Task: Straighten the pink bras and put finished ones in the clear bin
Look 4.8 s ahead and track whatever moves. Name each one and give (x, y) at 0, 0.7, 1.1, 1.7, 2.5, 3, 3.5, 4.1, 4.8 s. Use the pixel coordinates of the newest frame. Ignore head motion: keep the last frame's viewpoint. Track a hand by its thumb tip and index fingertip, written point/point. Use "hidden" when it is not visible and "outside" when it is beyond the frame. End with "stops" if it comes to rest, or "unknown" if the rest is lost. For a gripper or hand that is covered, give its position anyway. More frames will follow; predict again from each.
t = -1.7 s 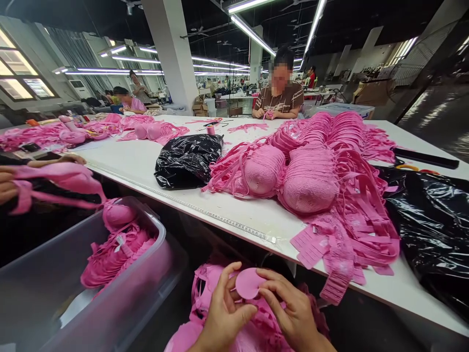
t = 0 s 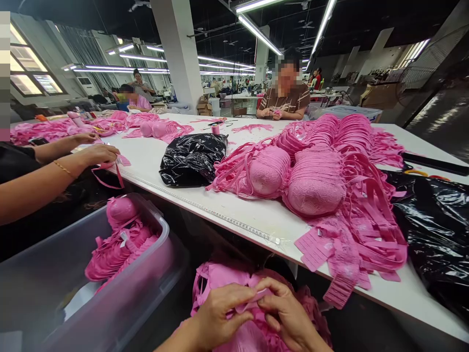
small pink oval bra pad: (254, 297) (251, 308) (266, 331) (314, 311) outside hidden hidden hidden hidden
pink bra: (248, 278) (248, 278) (248, 278) (251, 286) (256, 296) (263, 295) (263, 297) (266, 296) (262, 294)
left hand: (254, 315)/(264, 293) (254, 307)/(255, 310) (266, 325)/(264, 336) unknown
right hand: (257, 303)/(256, 292) (254, 325)/(248, 304) (270, 338)/(262, 336) (312, 308)/(308, 310) outside (339, 326)/(324, 315) (342, 329)/(324, 315) (332, 324)/(318, 311) (313, 310)/(307, 307)

